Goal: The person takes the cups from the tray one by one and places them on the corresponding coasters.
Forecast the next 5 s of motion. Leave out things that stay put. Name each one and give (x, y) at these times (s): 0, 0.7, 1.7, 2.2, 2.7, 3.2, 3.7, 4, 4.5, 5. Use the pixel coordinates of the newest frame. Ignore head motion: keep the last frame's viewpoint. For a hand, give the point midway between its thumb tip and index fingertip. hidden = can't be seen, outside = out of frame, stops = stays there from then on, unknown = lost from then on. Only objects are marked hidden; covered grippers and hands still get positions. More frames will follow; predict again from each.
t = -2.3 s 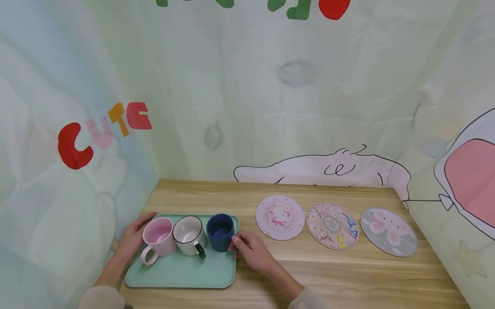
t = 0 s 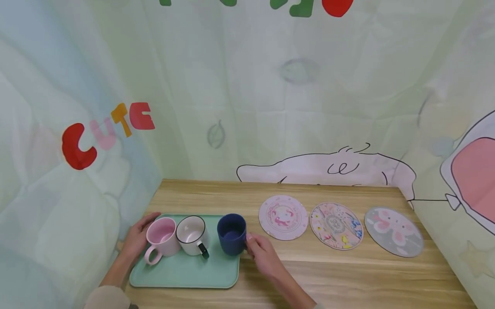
dark blue mug: (233, 233) (255, 221) (280, 210) (295, 205) (309, 204) (324, 205) (335, 208) (342, 207) (353, 206) (367, 204)
right hand: (240, 241) (260, 230) (282, 223) (288, 219) (302, 219) (316, 221) (328, 223) (335, 223) (351, 218) (367, 217)

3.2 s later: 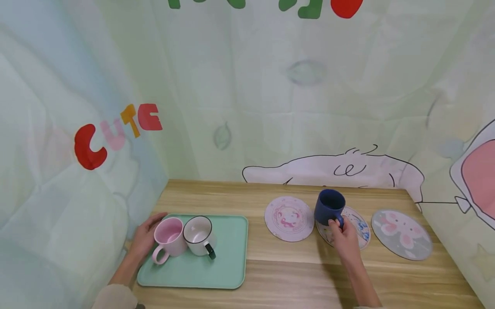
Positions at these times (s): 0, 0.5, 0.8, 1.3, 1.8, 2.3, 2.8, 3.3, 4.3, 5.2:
dark blue mug: (330, 207) (342, 209) (348, 209) (360, 208) (375, 206) (388, 208) (399, 211) (408, 215) (410, 224) (410, 225)
right hand: (323, 222) (334, 224) (341, 224) (358, 219) (374, 219) (387, 220) (400, 225) (408, 228) (409, 238) (406, 234)

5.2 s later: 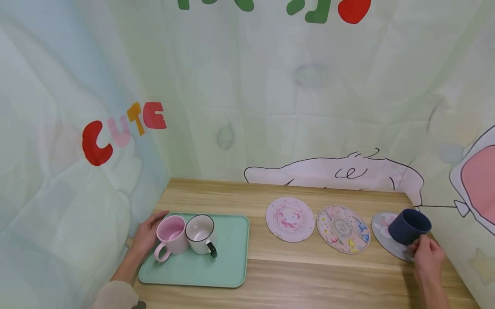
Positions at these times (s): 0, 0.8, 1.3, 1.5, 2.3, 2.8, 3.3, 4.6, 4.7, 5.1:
right hand: (406, 237) (421, 226) (405, 215) (390, 215) (342, 206) (326, 204) (311, 205) (267, 215) (262, 216) (245, 223)

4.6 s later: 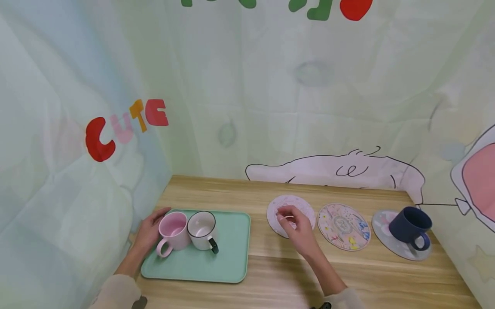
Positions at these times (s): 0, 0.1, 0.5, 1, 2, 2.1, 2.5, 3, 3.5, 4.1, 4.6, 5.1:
white mug with black rim and handle: (203, 230) (203, 230) (203, 230) (203, 230) (203, 230) (203, 230) (202, 230) (202, 231) (202, 230) (204, 230) (211, 230) (224, 223)
right hand: (268, 212) (263, 213) (246, 219) (226, 231) (204, 242) (203, 244) (202, 245) (201, 246) (200, 246) (205, 243) (215, 240) (227, 233)

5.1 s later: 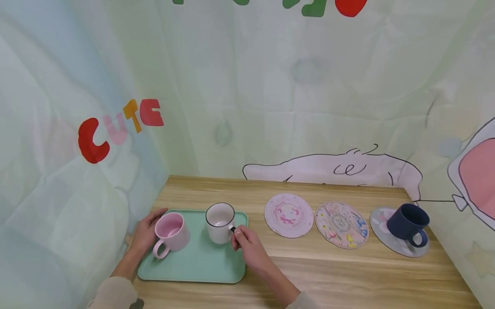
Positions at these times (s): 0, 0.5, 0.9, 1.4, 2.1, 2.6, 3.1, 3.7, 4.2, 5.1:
white mug with black rim and handle: (221, 223) (235, 216) (243, 213) (253, 209) (265, 208) (272, 205) (280, 204) (291, 202) (298, 202) (316, 202)
right hand: (225, 233) (239, 227) (248, 224) (256, 222) (266, 220) (273, 217) (280, 216) (291, 214) (299, 213) (316, 212)

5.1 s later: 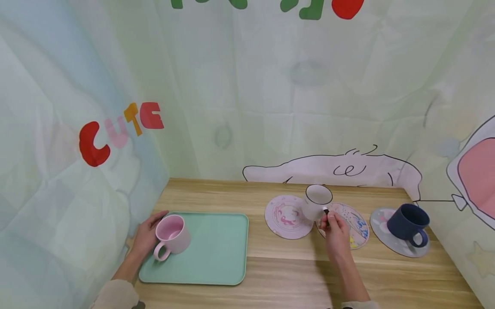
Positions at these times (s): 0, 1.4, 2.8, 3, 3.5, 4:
white mug with black rim and handle: (316, 203) (340, 207) (347, 215) stops
right hand: (316, 213) (340, 215) (349, 224) stops

